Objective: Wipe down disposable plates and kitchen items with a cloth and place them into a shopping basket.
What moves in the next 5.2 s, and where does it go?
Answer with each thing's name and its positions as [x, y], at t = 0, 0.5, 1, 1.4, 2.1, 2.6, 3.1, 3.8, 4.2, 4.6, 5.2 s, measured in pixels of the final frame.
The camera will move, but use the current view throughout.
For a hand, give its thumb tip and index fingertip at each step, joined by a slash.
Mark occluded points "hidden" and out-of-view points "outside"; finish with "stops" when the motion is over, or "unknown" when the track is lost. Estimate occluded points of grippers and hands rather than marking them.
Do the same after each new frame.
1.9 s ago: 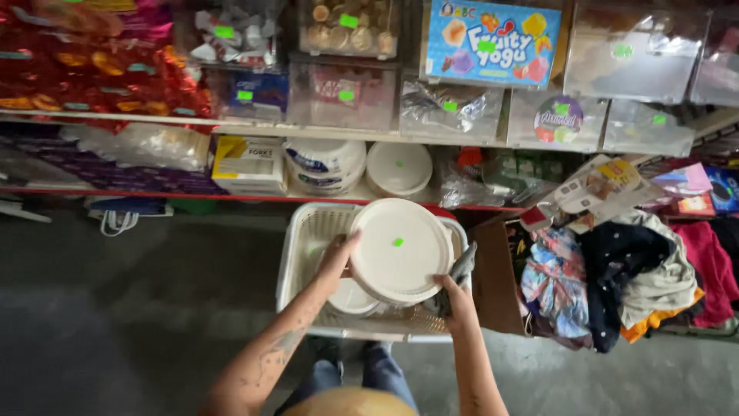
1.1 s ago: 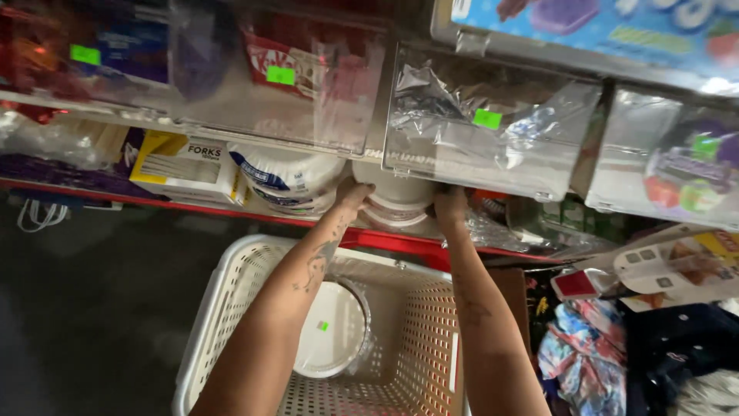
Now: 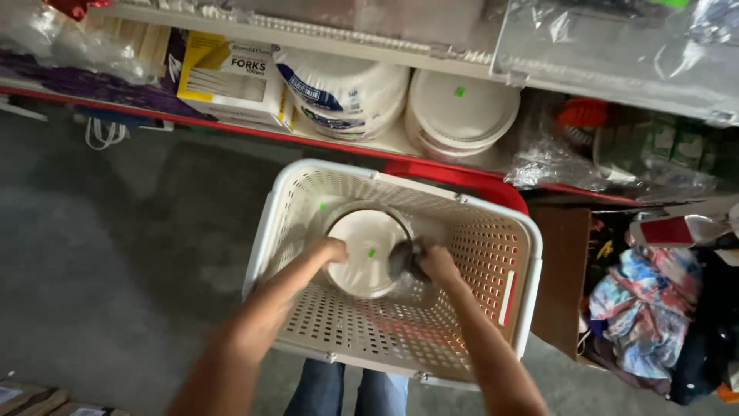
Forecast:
pack of white disposable plates: [367, 252] [367, 254] [376, 255] [384, 264] [370, 198] [435, 240] [465, 176] [429, 302] [462, 242] [420, 274] [446, 267]
dark gray cloth: [405, 260] [411, 252] [418, 260] [423, 279] [567, 238] [582, 181] [445, 244] [616, 348] [513, 181] [427, 299] [665, 210]
left hand: [342, 259]/[314, 212] [350, 241]/[328, 232] [355, 241]/[338, 219] [354, 269]/[350, 235] [197, 295]/[195, 188] [301, 339]/[306, 234] [320, 277]/[328, 172] [169, 322]/[265, 256] outside/[349, 378] outside/[341, 407] outside/[412, 394]
right hand: [416, 259]/[418, 248] [387, 260]/[417, 261] [405, 253]/[410, 264] [441, 259]/[427, 249] [437, 276]/[541, 222] [452, 206]/[514, 91] [363, 299]/[365, 247] outside/[568, 348] [645, 217]/[600, 173] outside/[305, 280] outside/[699, 149]

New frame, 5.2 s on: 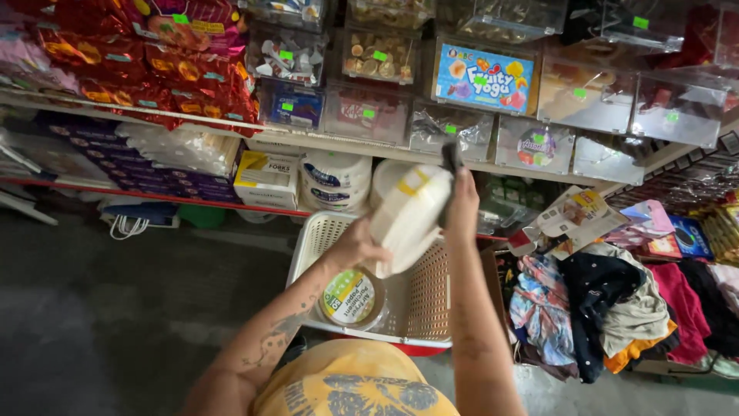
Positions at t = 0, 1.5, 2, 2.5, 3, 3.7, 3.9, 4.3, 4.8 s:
pack of white disposable plates: [410, 220] [405, 230] [398, 211] [399, 220] [415, 210] [376, 240] [383, 270] [357, 256] [366, 241]
dark gray cloth: [450, 171] [414, 172] [441, 172] [465, 216] [470, 220] [431, 247] [382, 204] [386, 204] [428, 282]
left hand: [402, 262]/[405, 217] [378, 239]/[371, 199] [376, 224]/[369, 191] [363, 226]/[364, 212] [379, 224]/[384, 227] [327, 237]/[322, 200] [346, 267]/[348, 220] [317, 254]/[316, 215] [330, 236]/[322, 220]
right hand: [454, 166]/[459, 162] [415, 179]/[408, 165] [430, 195]/[442, 166] [466, 207]/[445, 213] [465, 239]/[457, 210] [429, 220]/[429, 226] [364, 200]/[380, 197] [386, 204]/[389, 195] [434, 273]/[440, 260]

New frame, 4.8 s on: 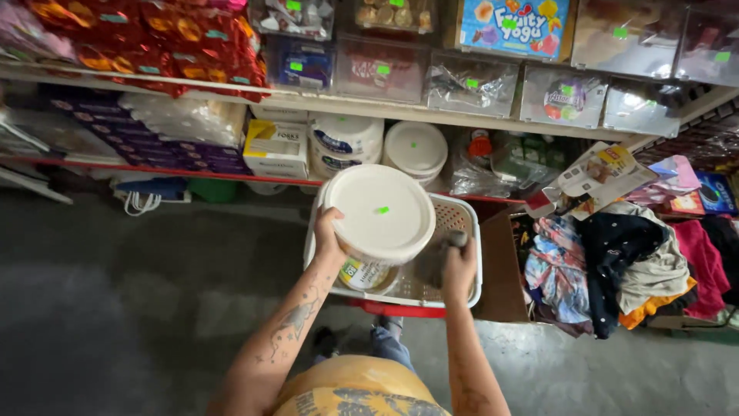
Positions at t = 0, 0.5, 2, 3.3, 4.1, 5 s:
pack of white disposable plates: [378, 215] [437, 176] [415, 164] [409, 143] stops
pack of air fryer parchment paper: [366, 274] [366, 274] [366, 274] [366, 264] [395, 170] [423, 192]
dark gray cloth: [445, 257] [444, 232] [441, 172] [384, 269] [383, 194] [441, 189]
left hand: [343, 212]/[333, 195] [418, 174]/[396, 173] [403, 160]/[386, 149] [352, 264]/[349, 261] [354, 217]/[356, 194] [379, 236]/[379, 169]
right hand: [451, 248]/[457, 234] [457, 197]/[457, 203] [437, 162]/[446, 162] [379, 252]/[385, 255] [387, 217]/[393, 205] [443, 208]/[450, 171]

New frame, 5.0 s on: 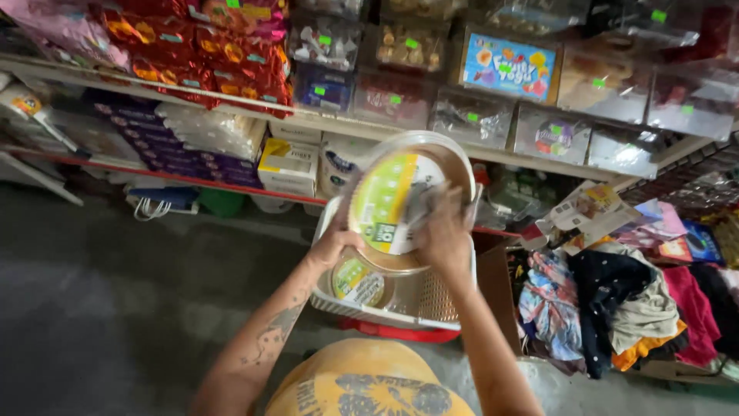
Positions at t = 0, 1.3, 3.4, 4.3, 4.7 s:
pack of air fryer parchment paper: [406, 203] [443, 206] [459, 203] [420, 204] [409, 223]
dark gray cloth: [425, 206] [411, 219] [463, 230] [469, 209] [478, 209]
left hand: [365, 243]/[369, 183] [408, 241]/[410, 240] [427, 190]/[430, 199] [384, 186]/[388, 189] [381, 210]/[381, 207]
right hand: [426, 224]/[434, 190] [402, 241]/[401, 231] [452, 248]/[452, 241] [473, 209]/[468, 206] [483, 208]/[478, 202]

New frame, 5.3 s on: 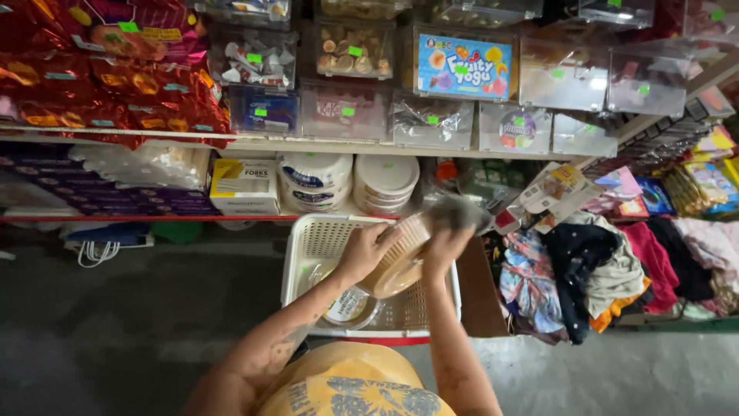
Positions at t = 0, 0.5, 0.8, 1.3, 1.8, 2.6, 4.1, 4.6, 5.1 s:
pack of air fryer parchment paper: [398, 255] [425, 234] [430, 240] [406, 228] [382, 220] [421, 255] [397, 242] [410, 260] [405, 225]
dark gray cloth: [455, 215] [472, 194] [480, 199] [447, 176] [437, 201] [445, 204] [371, 261] [367, 221] [379, 254]
left hand: [399, 232]/[394, 239] [408, 221]/[410, 222] [415, 230]/[410, 217] [389, 219]/[386, 224] [351, 206]/[355, 208] [409, 224]/[406, 224] [361, 253]/[358, 238] [369, 264]/[372, 242] [369, 252]/[369, 223]
right hand: [438, 221]/[453, 213] [466, 203]/[470, 195] [476, 191]/[485, 186] [447, 195]/[444, 192] [427, 220]/[432, 210] [428, 222]/[428, 214] [374, 268]/[375, 236] [366, 240]/[359, 206] [384, 268]/[378, 239]

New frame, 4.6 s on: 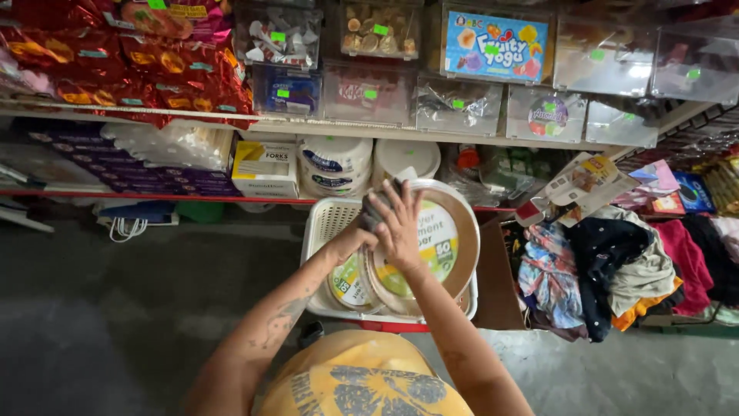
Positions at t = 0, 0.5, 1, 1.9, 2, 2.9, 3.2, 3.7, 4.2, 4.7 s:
pack of air fryer parchment paper: [423, 246] [420, 209] [407, 213] [406, 186] [407, 187] [409, 155] [402, 143] stops
pack of air fryer parchment paper: [351, 283] [351, 283] [351, 283] [351, 283] [351, 283] [351, 283] [351, 283] [359, 269] [362, 264] [407, 221]
dark gray cloth: [381, 206] [392, 240] [381, 257] [432, 245] [429, 245] [437, 188] [423, 236] [386, 289] [383, 273] [394, 192]
left hand: [381, 249]/[385, 227] [381, 236]/[383, 207] [357, 237]/[351, 238] [392, 203]/[383, 202] [396, 205]/[384, 206] [398, 163]/[378, 148] [385, 222]/[384, 235] [336, 275]/[321, 272] [347, 266]/[343, 263] [369, 207]/[372, 211]
right hand: [379, 225]/[374, 190] [396, 254]/[392, 225] [391, 283]/[392, 238] [431, 218]/[435, 222] [432, 221]/[438, 221] [440, 172]/[445, 168] [424, 221]/[420, 227] [383, 279]/[391, 275] [381, 260]/[389, 256] [389, 189]/[410, 167]

